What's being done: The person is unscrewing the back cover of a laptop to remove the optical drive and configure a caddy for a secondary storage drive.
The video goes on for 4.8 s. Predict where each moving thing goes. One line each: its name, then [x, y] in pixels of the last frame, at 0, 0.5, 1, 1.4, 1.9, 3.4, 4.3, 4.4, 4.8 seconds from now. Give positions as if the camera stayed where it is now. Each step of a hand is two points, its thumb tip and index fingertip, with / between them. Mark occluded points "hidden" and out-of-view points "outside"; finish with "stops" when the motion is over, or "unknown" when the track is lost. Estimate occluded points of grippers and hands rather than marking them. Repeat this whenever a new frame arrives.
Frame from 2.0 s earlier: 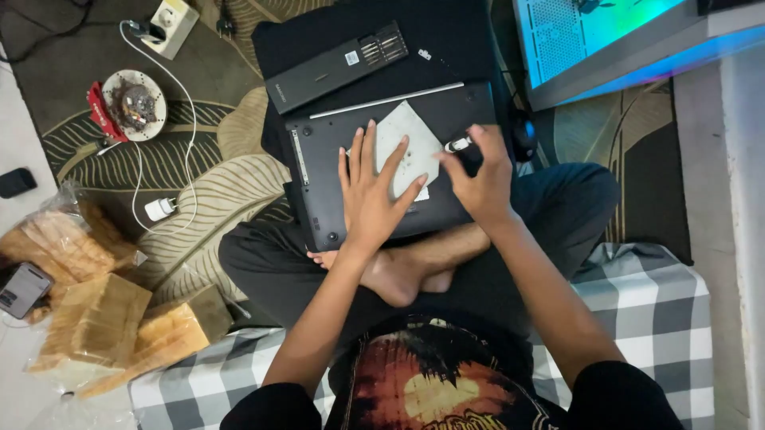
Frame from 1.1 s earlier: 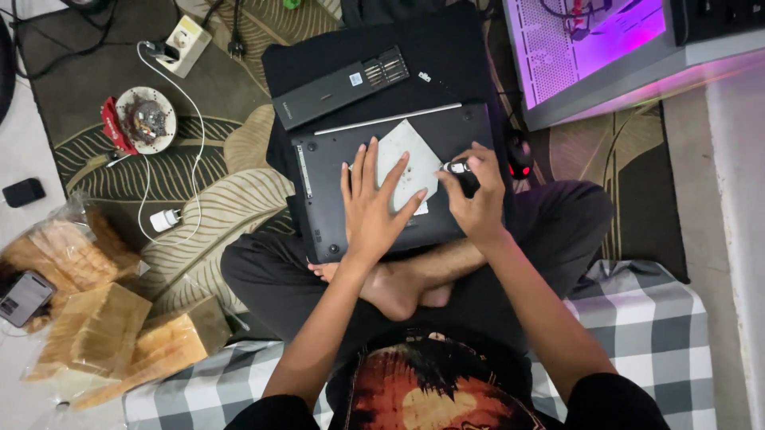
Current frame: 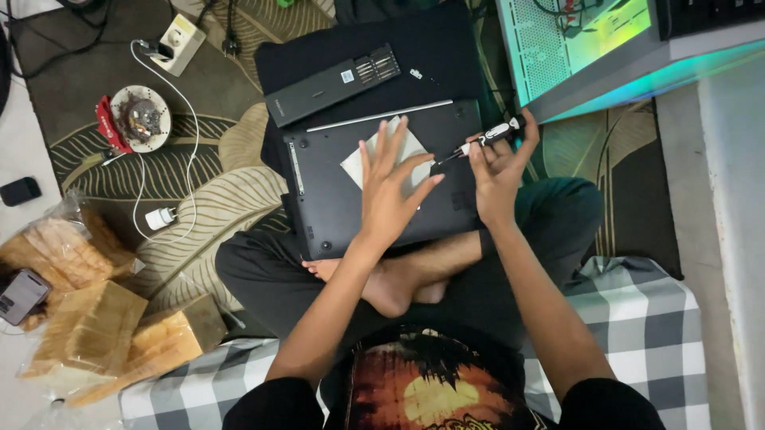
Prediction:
black and white screwdriver: [484, 139] [491, 138] [489, 136] [488, 137] [482, 138] [423, 203] [404, 43] [384, 43] [375, 54]
silver metal drive cover: [387, 165] [387, 165] [387, 165] [393, 163] [379, 181] [392, 226] [346, 60] [332, 64] [325, 72]
slim optical drive: hidden hidden hidden hidden [389, 185] [393, 232] [370, 186] [367, 185] [354, 171]
left hand: [441, 177]/[434, 158] [429, 116]/[425, 114] [422, 80]/[419, 78] [397, 172]/[368, 130] [380, 190]/[359, 159] [348, 225]/[390, 210] [334, 197]/[339, 185] [332, 195]/[343, 200] [342, 195]/[338, 167]
right hand: [478, 145]/[529, 113] [473, 149]/[523, 114] [469, 150]/[516, 112] [476, 141]/[517, 107] [474, 138]/[513, 106] [403, 220]/[404, 183] [380, 51]/[389, 47] [362, 54]/[372, 49] [364, 63]/[369, 58]

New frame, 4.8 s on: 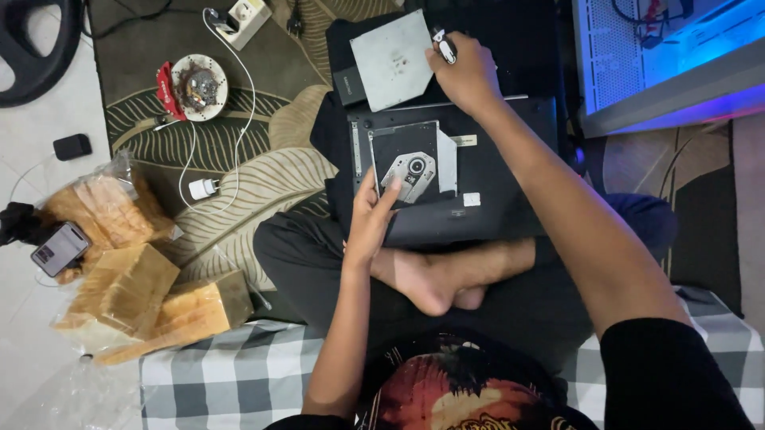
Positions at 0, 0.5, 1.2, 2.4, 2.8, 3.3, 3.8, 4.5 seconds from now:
black and white screwdriver: [445, 48] [537, 131] [500, 191] [491, 183] [474, 200] [495, 194] [477, 211] [487, 206]
slim optical drive: [411, 162] [429, 162] [441, 155] [443, 156] [446, 157] [448, 161] stops
left hand: [398, 186]/[395, 158] [431, 184]/[413, 154] [444, 177]/[427, 151] [420, 164]/[429, 154] [419, 161]/[431, 153] [418, 165]/[430, 156] [424, 168]/[428, 158] [425, 166]/[432, 158]
right hand: [432, 56]/[437, 52] [557, 115]/[522, 118] [486, 189]/[492, 179] [465, 189]/[528, 184] [448, 193]/[463, 184] [470, 187]/[513, 193] [453, 202]/[491, 203] [463, 194]/[500, 201]

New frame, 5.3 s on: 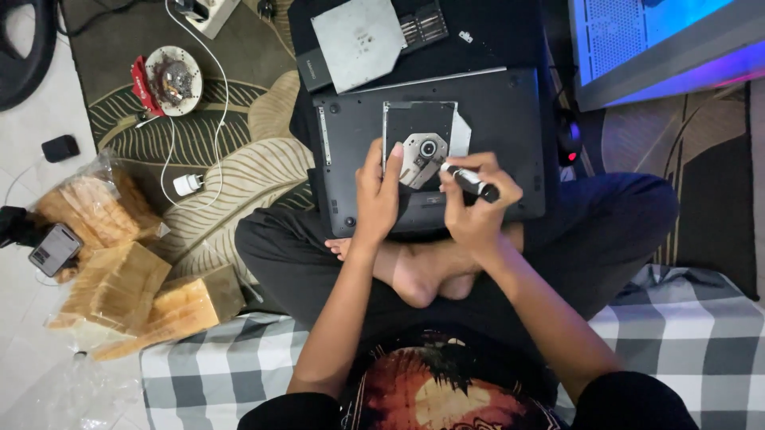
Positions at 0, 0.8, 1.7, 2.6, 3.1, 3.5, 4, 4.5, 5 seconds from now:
black and white screwdriver: [466, 179] [455, 195] [462, 190] [469, 183] [463, 182] [519, 140] [484, 164] [477, 168] [470, 174]
right hand: [447, 166]/[480, 172] [436, 184]/[470, 190] [441, 177]/[464, 188] [442, 173]/[478, 179] [435, 171]/[467, 178] [502, 142]/[523, 117] [453, 160]/[496, 151] [448, 163]/[490, 158] [442, 172]/[477, 157]

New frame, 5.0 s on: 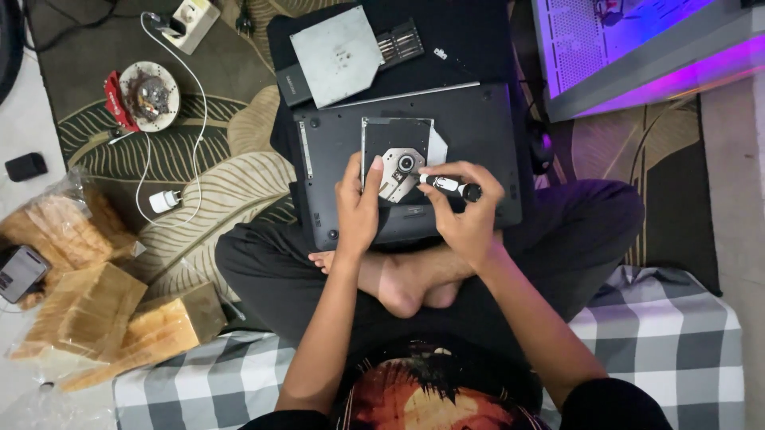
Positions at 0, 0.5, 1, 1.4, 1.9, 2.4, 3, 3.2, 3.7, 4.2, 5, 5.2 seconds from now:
black and white screwdriver: [447, 185] [446, 189] [436, 196] [445, 199] [501, 147] [459, 158] [464, 154] [461, 162] [462, 154] stops
left hand: [378, 163]/[386, 156] [379, 163]/[388, 157] [379, 162]/[386, 154] [380, 163]/[388, 158] [396, 166]/[386, 154] stops
right hand: [421, 184]/[453, 169] [428, 185]/[465, 187] [420, 191]/[452, 198] [431, 188]/[449, 194] [488, 153]/[469, 137] [418, 182]/[420, 149] [414, 182]/[420, 150] [427, 180]/[443, 198] [412, 188]/[420, 153] [430, 175]/[441, 196] [416, 184]/[418, 156] [428, 179]/[451, 202]

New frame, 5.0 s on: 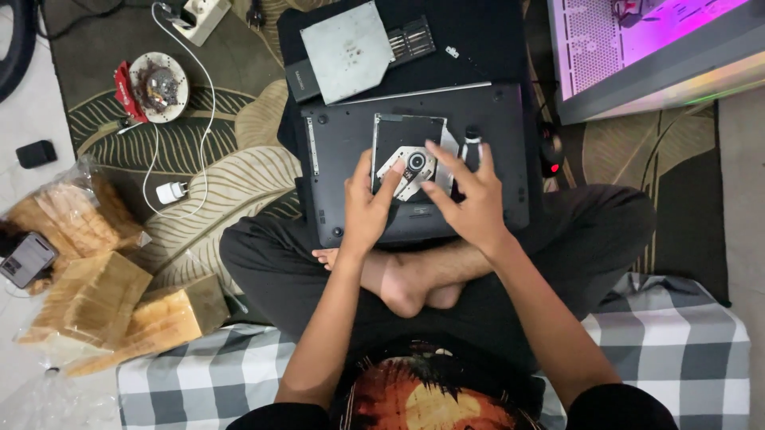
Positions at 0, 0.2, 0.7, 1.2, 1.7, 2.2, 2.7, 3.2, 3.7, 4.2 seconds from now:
black and white screwdriver: [471, 152] [471, 154] [457, 151] [469, 151] [467, 155] [502, 150] [503, 151] [507, 152] [507, 150] outside
slim optical drive: [412, 158] [410, 156] [408, 157] [411, 155] [411, 155] [409, 153] [404, 144] [398, 145] [398, 146] [405, 144]
left hand: [403, 168]/[398, 153] [401, 166]/[397, 149] [398, 167]/[394, 152] [400, 166]/[396, 151] [402, 166]/[396, 149] [416, 176]/[395, 149] [413, 171]/[393, 145] [409, 166]/[385, 151] stops
right hand: [423, 182]/[426, 153] [435, 176]/[457, 200] [421, 180]/[420, 169] [424, 179]/[426, 164] [433, 176]/[446, 189] [475, 160]/[472, 198] [476, 157]/[473, 199] [477, 157]/[474, 199] [479, 154]/[470, 195] [444, 25]/[440, 19]

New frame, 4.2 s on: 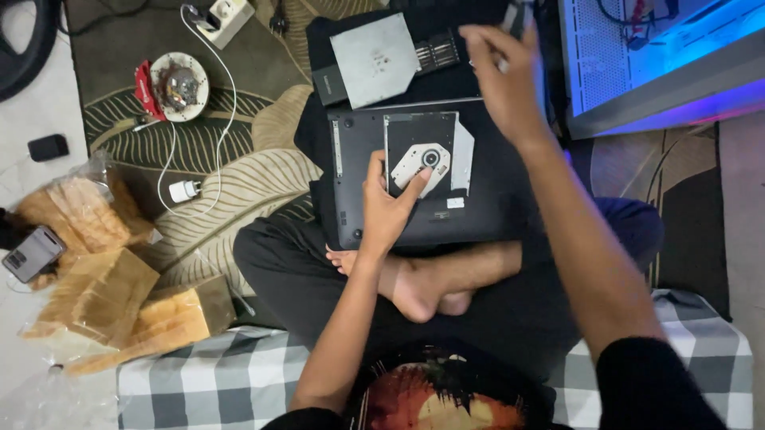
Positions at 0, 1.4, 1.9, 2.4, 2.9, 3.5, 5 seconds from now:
black and white screwdriver: [514, 24] hidden [482, 79] [469, 80] [458, 90] [496, 86] [589, 222]
silver metal drive cover: [375, 60] hidden [436, 174] [425, 174] [417, 174] [426, 169] [461, 257]
slim optical drive: [427, 154] [427, 163] [407, 152] [397, 152] [416, 165] [429, 166] [457, 253]
left hand: [426, 176]/[407, 160] [361, 166]/[404, 144] [362, 172]/[408, 149] [357, 176]/[405, 149] [375, 174]/[403, 150] [401, 170]/[411, 157] [425, 261]/[436, 244]

